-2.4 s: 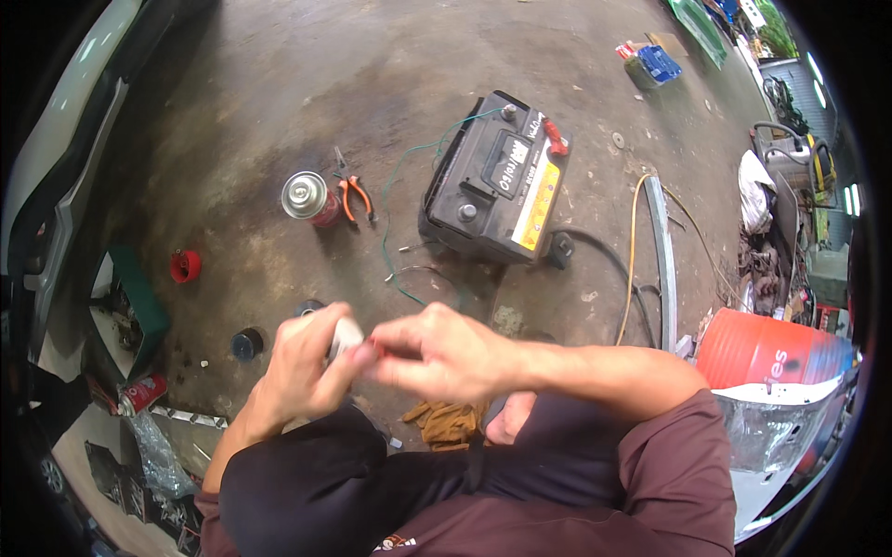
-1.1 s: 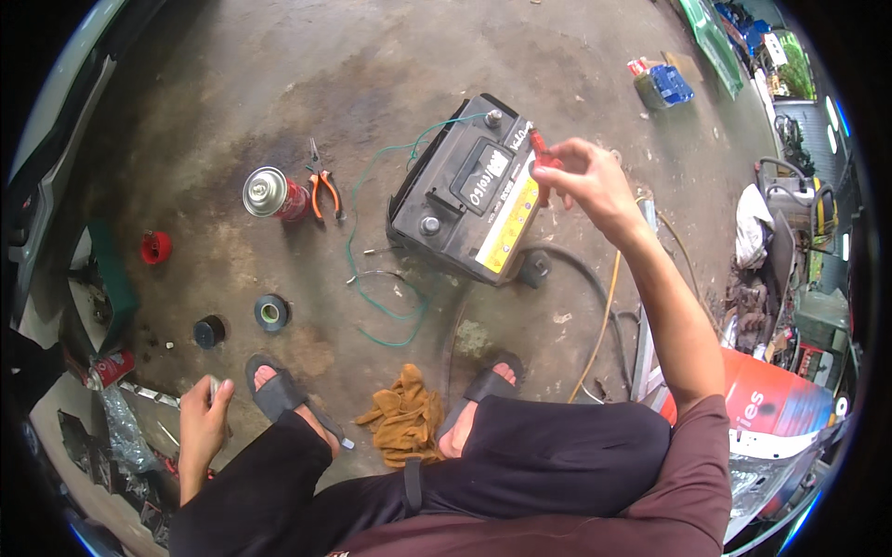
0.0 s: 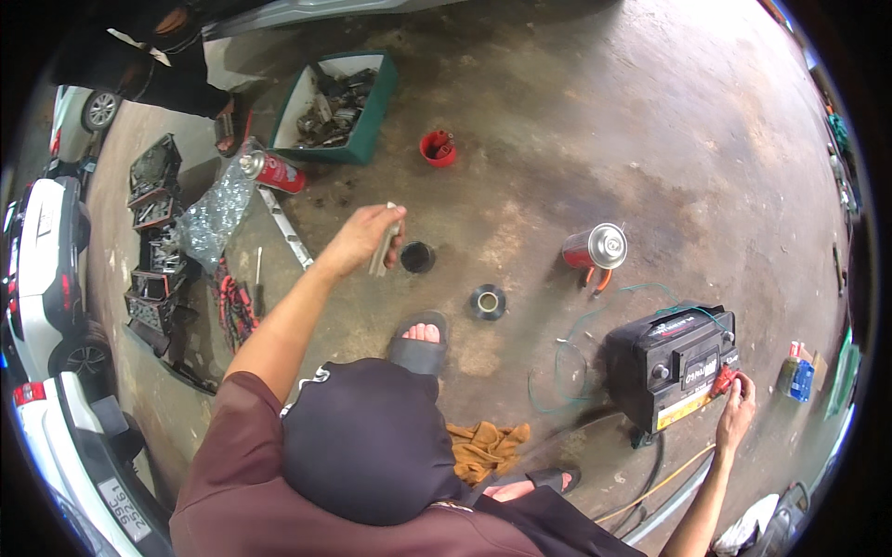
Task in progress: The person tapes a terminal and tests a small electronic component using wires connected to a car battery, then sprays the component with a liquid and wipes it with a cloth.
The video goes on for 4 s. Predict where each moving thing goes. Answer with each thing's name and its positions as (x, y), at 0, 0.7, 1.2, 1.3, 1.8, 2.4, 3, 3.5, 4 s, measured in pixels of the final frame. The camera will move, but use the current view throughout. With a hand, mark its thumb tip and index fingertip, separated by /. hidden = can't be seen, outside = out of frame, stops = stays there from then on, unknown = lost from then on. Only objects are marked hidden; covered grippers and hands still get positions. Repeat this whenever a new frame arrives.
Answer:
red fuel injector: (440, 142) (441, 143) (422, 115) (421, 113) (440, 140) (499, 120) (544, 266) (603, 382) (595, 408)
white plastic injector adapter: (385, 242) (437, 129) (389, 111) (386, 109) (403, 147) (421, 110) (489, 264) (575, 340) (558, 342)
left hand: (402, 207)/(399, 233) (435, 138)/(434, 127) (412, 110)/(409, 115) (410, 107)/(408, 112) (437, 123)/(440, 130) (473, 77)/(483, 86) (537, 233)/(528, 245) (594, 347)/(580, 341) (576, 346)/(574, 333)
right hand: (735, 381)/(736, 373) (755, 418)/(759, 415) (750, 432)/(753, 427) (748, 432)/(750, 427) (741, 438)/(740, 434) (726, 447)/(725, 441) (720, 449)/(722, 436) (608, 412)/(633, 386) (577, 407)/(591, 381)

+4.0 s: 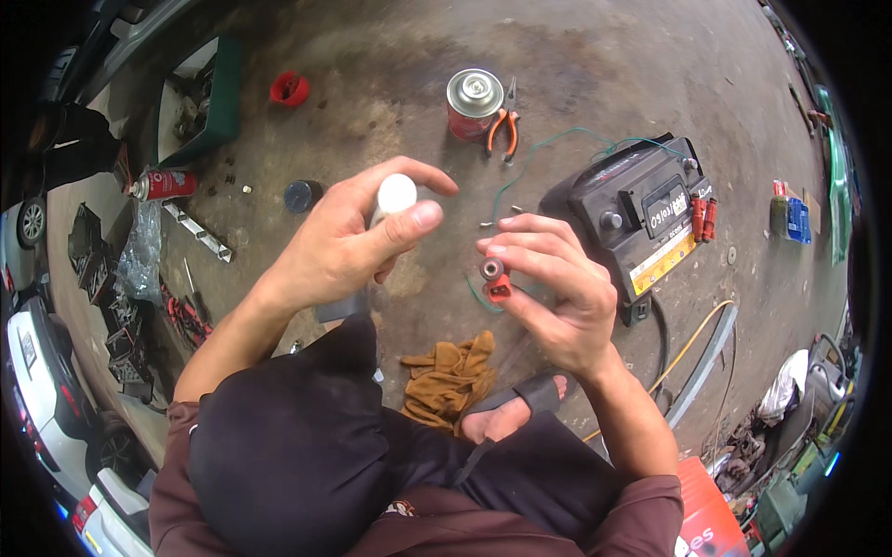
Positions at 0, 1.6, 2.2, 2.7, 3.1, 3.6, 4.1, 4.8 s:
red fuel injector: (496, 281) (360, 184) (361, 60) (361, 63) (365, 65) (361, 68) (362, 70) (355, 145)
white plastic injector adapter: (393, 206) (321, 247) stops
red spray can with straw: (163, 184) (146, 194) (237, 157) (245, 151) (252, 153) (255, 153) (258, 153) (202, 157)
left hand: (434, 205)/(448, 196) (142, 186)/(130, 200) (256, 162)/(242, 105) (267, 151)/(252, 95) (272, 152)/(262, 96) (275, 151)/(264, 98) (276, 154)/(266, 102) (216, 150)/(165, 144)
right hand: (497, 290)/(491, 249) (380, 197)/(380, 188) (360, 70)/(361, 57) (363, 70)/(362, 57) (369, 73)/(362, 62) (365, 76)/(361, 65) (367, 76)/(360, 67) (369, 134)/(385, 127)

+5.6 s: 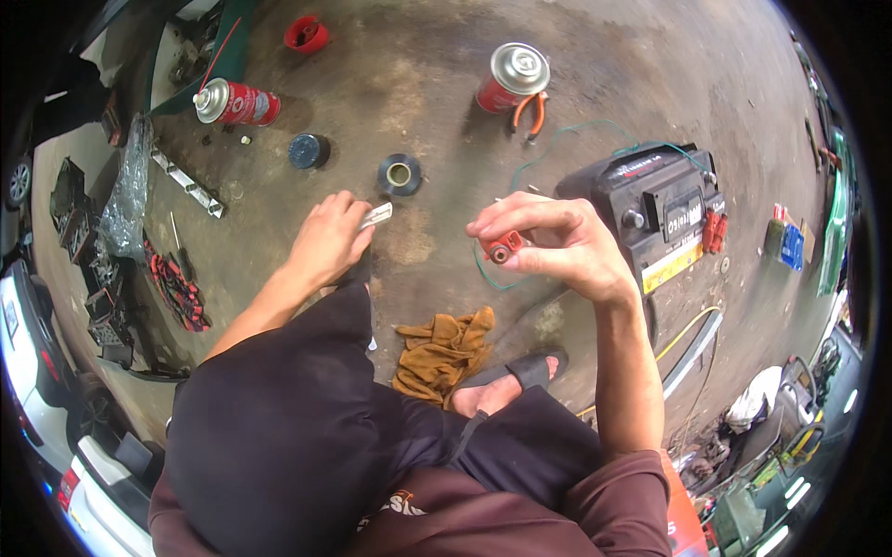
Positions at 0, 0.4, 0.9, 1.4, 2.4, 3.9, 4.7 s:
red fuel injector: (503, 248) (502, 244) (505, 251) (487, 250) (426, 216) (475, 215) (480, 209)
white plastic injector adapter: (374, 217) (426, 248) (468, 264) (459, 256) (399, 224) (470, 258) (483, 259)
green test wire with black end: (492, 284) (492, 284) (492, 284) (492, 284) (492, 284) (575, 219) (555, 225)
left hand: (368, 231)/(367, 206) (409, 225)/(425, 219) (453, 265)/(463, 229) (454, 273)/(453, 253) (397, 228)/(405, 203) (447, 283)/(495, 225) (440, 273)/(503, 221)
right hand: (504, 264)/(483, 234) (502, 262)/(490, 240) (505, 268)/(494, 250) (480, 266)/(484, 253) (519, 220)/(525, 214) (504, 261)/(512, 253) (507, 266)/(510, 257)

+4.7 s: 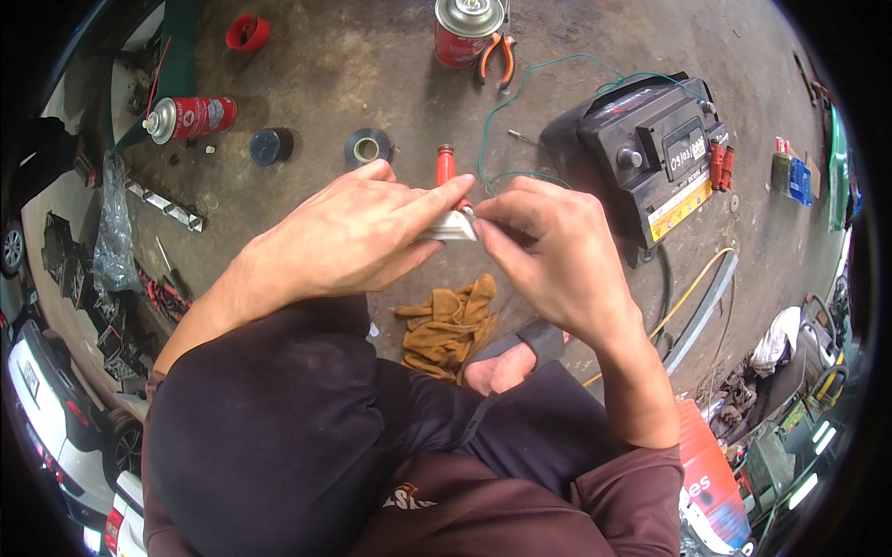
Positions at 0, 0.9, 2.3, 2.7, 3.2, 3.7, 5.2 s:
red fuel injector: (446, 170) (437, 192) (416, 132) (412, 129) (395, 129) (399, 125) (298, 81)
white plastic injector adapter: (449, 227) (439, 247) (413, 187) (412, 191) (420, 189) (428, 188) (280, 127)
green test wire with black end: (537, 174) (533, 171) (462, 58) (464, 26) (417, 48) (445, 34) outside
green test wire with black end: (507, 100) (507, 100) (507, 100) (517, 75) (516, 88) (514, 85) (461, 117)
left hand: (415, 248)/(473, 179) (420, 267)/(458, 208) (413, 214)/(430, 141) (406, 211)/(431, 142) (397, 208)/(431, 139) (409, 203)/(426, 137) (322, 109)/(310, 101)
right hand: (485, 230)/(488, 219) (477, 245)/(478, 223) (456, 182)/(460, 179) (450, 182)/(456, 184) (458, 211)/(459, 193) (460, 187)/(465, 177) (625, 83)/(594, 53)

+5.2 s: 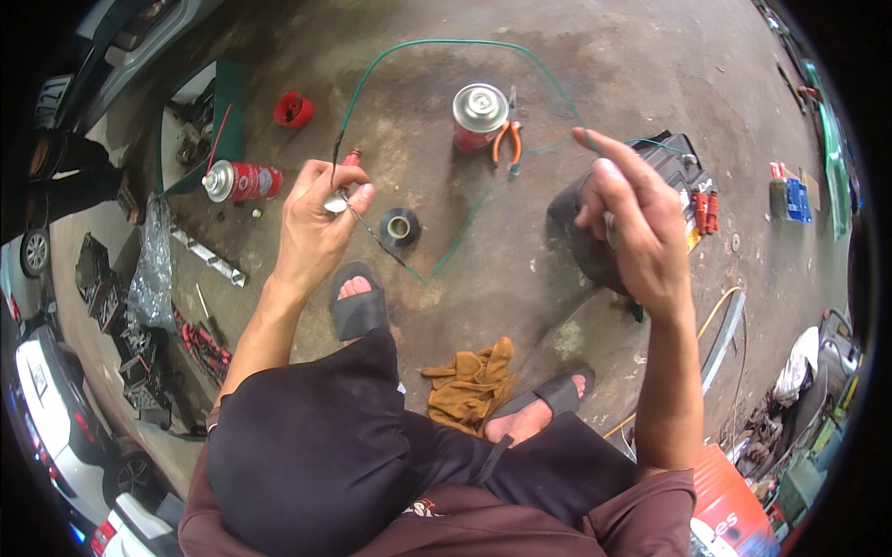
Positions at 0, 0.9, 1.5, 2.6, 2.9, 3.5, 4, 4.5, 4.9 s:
red fuel injector: (350, 166) (484, 66) (526, 27) (531, 41) stops
white plastic injector adapter: (334, 203) (439, 114) (497, 96) hidden hidden hidden hidden hidden hidden
green test wire with black end: (453, 42) (642, 54) (672, 98) (646, 124) (620, 161) (600, 147) (605, 142) stops
green test wire with black end: (481, 202) (488, 164) (489, 162) (488, 170) (494, 175) (500, 162) stops
left hand: (370, 192)/(359, 183) (488, 56)/(504, 61) (517, 8)/(487, 48) (522, 23)/(491, 65) (528, 23)/(510, 72) (530, 30)/(509, 81) (531, 40)/(511, 81) stops
right hand: (601, 166)/(579, 142) (755, 234)/(745, 215) (791, 263)/(784, 219) (726, 240)/(712, 219) (664, 236)/(651, 229) (627, 238)/(630, 233) (617, 242)/(622, 236) (615, 240)/(621, 237) (611, 240)/(618, 244)

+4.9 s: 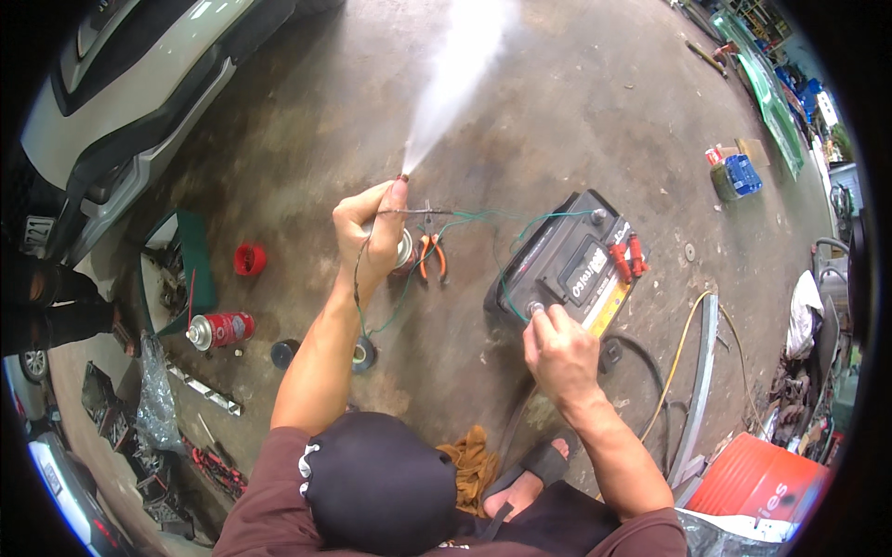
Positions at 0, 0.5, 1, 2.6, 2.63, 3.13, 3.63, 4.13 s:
green test wire with black end: (496, 244) (515, 245) (500, 241) (494, 240) (494, 236) (496, 239) stops
green test wire with black end: (404, 292) (405, 288) (396, 298) (370, 314) (371, 315) (363, 319) (373, 334) (396, 307)

